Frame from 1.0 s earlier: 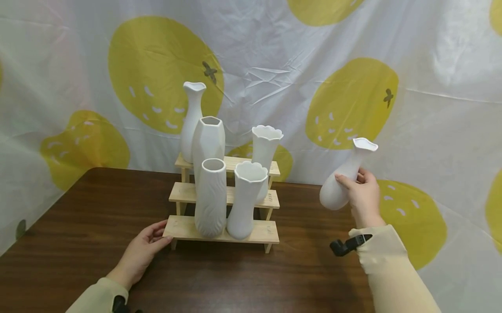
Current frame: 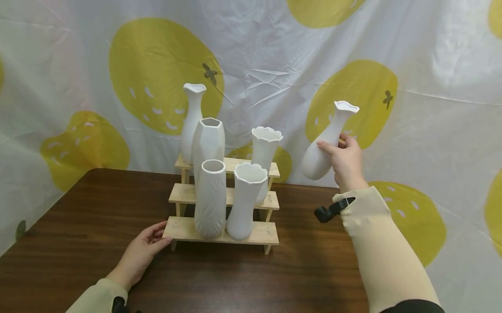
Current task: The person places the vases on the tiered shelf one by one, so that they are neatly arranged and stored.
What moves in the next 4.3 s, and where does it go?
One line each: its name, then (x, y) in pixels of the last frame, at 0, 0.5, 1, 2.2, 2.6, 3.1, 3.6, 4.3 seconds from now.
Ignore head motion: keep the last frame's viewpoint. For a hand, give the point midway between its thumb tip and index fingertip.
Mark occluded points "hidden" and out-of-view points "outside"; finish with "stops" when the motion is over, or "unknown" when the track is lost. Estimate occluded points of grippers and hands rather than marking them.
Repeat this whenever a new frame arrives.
white narrow-necked vase with wavy rim: (327, 144) (309, 133) (293, 133) (272, 124) (269, 123) stops
right hand: (325, 138) (307, 129) (292, 129) (274, 133) (270, 133) stops

